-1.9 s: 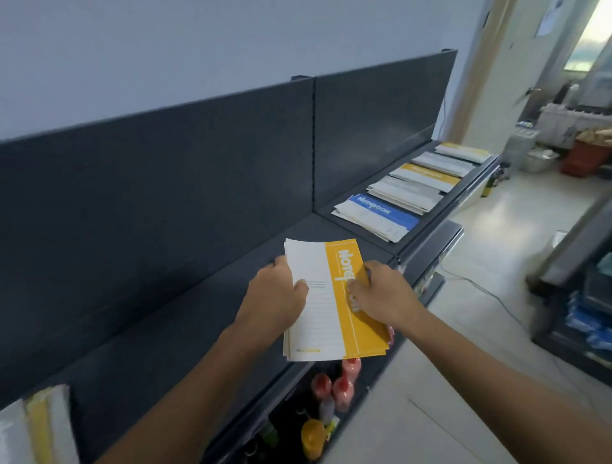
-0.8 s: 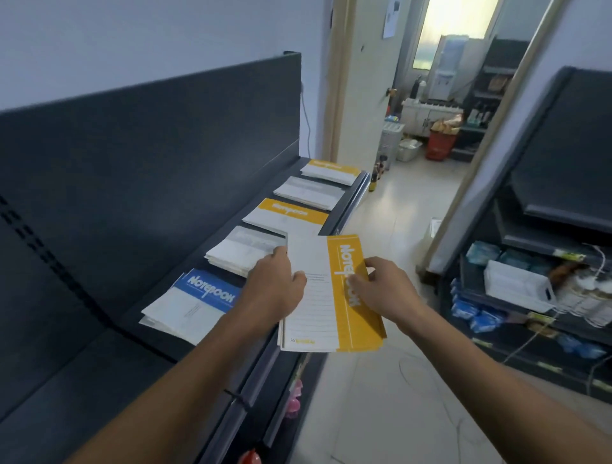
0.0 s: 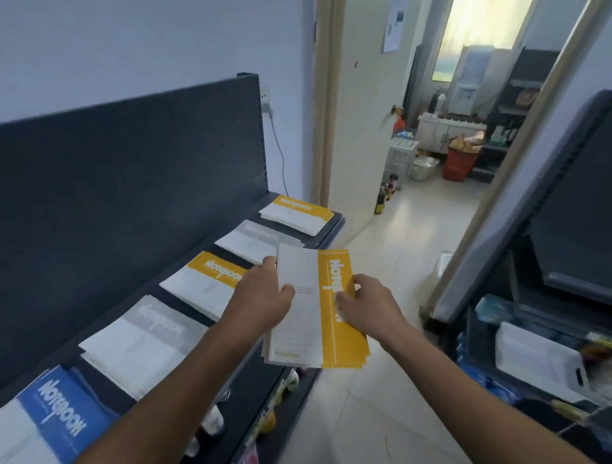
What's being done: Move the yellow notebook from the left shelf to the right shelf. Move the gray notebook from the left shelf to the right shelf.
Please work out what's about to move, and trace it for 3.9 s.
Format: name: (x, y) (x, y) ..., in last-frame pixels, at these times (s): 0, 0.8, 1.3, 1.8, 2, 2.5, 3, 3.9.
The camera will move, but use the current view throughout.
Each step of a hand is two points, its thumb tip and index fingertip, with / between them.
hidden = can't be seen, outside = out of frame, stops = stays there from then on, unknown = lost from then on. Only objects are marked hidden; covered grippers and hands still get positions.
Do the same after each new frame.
yellow and white notebooks: (315, 307) (238, 250) (225, 269) (224, 268) (210, 267) (210, 267) hidden hidden
left hand: (290, 279)/(279, 261) (211, 254)/(197, 256) (197, 283)/(176, 285) (190, 281)/(170, 280) (166, 290)/(148, 289) outside unknown
right hand: (340, 291)/(340, 291) (248, 239)/(241, 234) (231, 260)/(229, 260) (217, 261)/(212, 253) (188, 274)/(181, 273) outside unknown

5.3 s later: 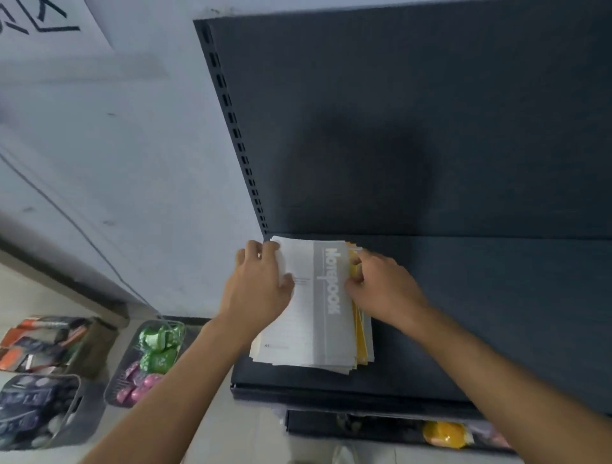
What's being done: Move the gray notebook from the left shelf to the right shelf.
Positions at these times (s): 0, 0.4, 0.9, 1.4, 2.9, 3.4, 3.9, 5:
gray and white notebooks: (308, 301) (306, 302) (299, 306) (290, 286) outside outside outside outside
left hand: (289, 272)/(274, 244) (281, 272)/(265, 264) (267, 280)/(268, 281) (260, 256)/(260, 251) outside outside outside outside
right hand: (350, 278)/(351, 269) (339, 295)/(351, 306) (332, 292)/(345, 280) (321, 277)/(338, 296) outside outside outside outside

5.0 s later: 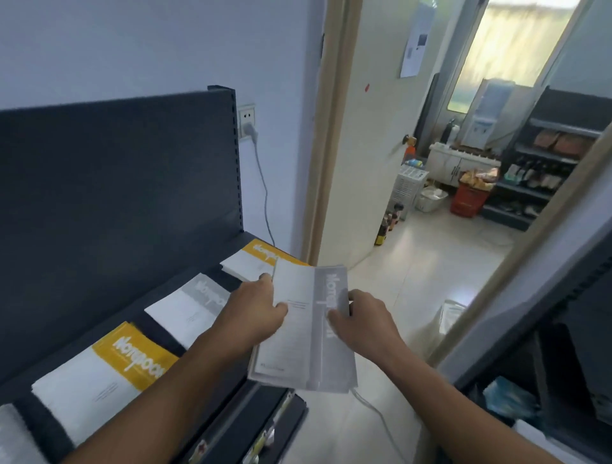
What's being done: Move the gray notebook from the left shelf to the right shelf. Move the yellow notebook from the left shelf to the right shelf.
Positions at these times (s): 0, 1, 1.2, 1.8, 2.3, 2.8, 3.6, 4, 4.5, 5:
gray and white notebooks: (306, 325) (213, 314) stops
left hand: (285, 298)/(272, 286) (184, 316)/(168, 319) (180, 321)/(167, 324) (78, 372)/(48, 383) unknown
right hand: (335, 309)/(340, 312) (222, 287)/(231, 281) (227, 294)/(235, 290) (122, 347)/(102, 339) unknown

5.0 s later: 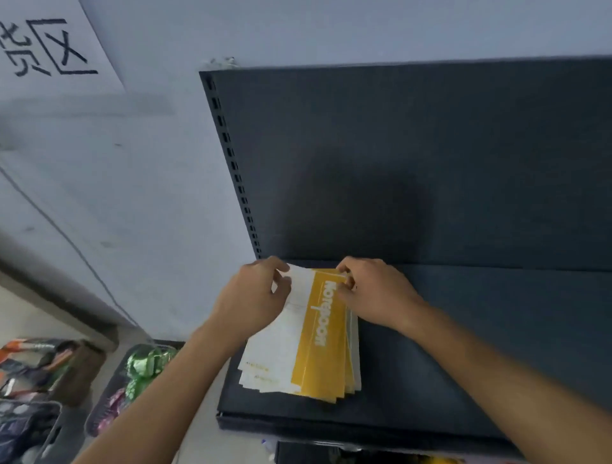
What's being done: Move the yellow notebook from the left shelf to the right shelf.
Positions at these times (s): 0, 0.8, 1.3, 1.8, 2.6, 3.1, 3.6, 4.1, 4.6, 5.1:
yellow and white notebooks: (299, 330) (299, 334) (292, 340) (294, 344) (304, 316) (461, 345) outside outside outside hidden
left hand: (285, 274)/(287, 265) (265, 318)/(265, 305) (276, 313)/(261, 308) (270, 319)/(257, 316) (290, 278)/(283, 274) (445, 294)/(424, 275) outside outside outside outside
right hand: (336, 282)/(336, 272) (335, 321)/(345, 339) (329, 324)/(335, 339) (334, 324)/(345, 327) (335, 296)/(338, 304) (507, 329)/(509, 344) outside outside outside unknown

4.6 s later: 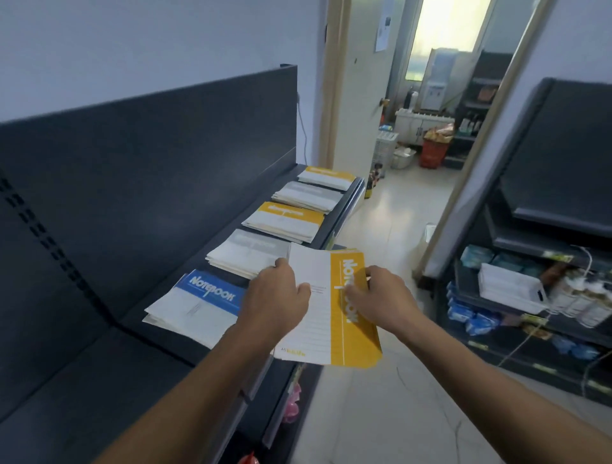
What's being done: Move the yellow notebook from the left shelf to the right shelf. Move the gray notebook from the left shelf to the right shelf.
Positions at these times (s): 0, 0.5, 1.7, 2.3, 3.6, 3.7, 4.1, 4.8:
yellow and white notebooks: (327, 306) (378, 234) (371, 142) (349, 134) (354, 134) (354, 134) hidden hidden
left hand: (304, 278)/(288, 275) (358, 222)/(344, 218) (351, 148)/(341, 148) (319, 161)/(311, 164) (302, 198)/(293, 204) (302, 213)/(293, 220) (305, 279)/(300, 288) outside
right hand: (348, 279)/(356, 281) (391, 228)/(393, 231) (372, 149)/(371, 149) (333, 153)/(327, 156) (299, 185)/(283, 185) (298, 196)/(280, 198) (290, 262)/(265, 268) outside

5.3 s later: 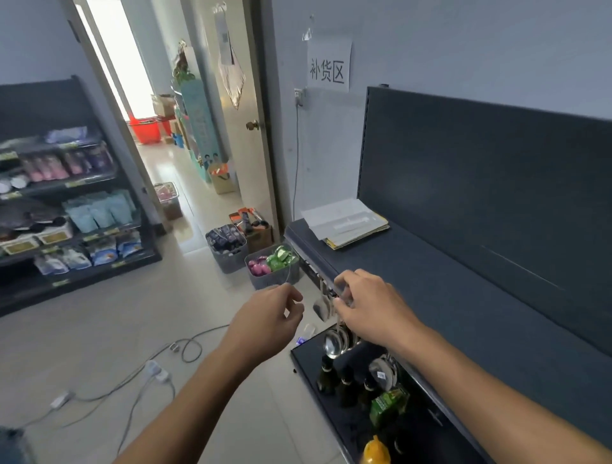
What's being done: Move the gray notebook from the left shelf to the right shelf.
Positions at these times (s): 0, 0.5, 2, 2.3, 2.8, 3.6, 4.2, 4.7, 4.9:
gray and white notebooks: (344, 220) (344, 220) (340, 225) (336, 224) (332, 221) (338, 213) (379, 237) (434, 320) (481, 399)
left hand: (301, 300)/(302, 296) (293, 224)/(295, 224) (342, 212)/(336, 206) (340, 211)/(331, 206) (334, 211)/(325, 206) (339, 196)/(336, 194) (384, 214)/(383, 210) (448, 288)/(445, 273) (502, 361)/(495, 337)
right hand: (334, 294)/(334, 278) (317, 228)/(320, 221) (351, 222)/(365, 230) (347, 220)/(352, 230) (346, 221)/(351, 228) (348, 210)/(360, 221) (394, 238)/(393, 246) (462, 343)/(461, 357) (526, 447)/(510, 462)

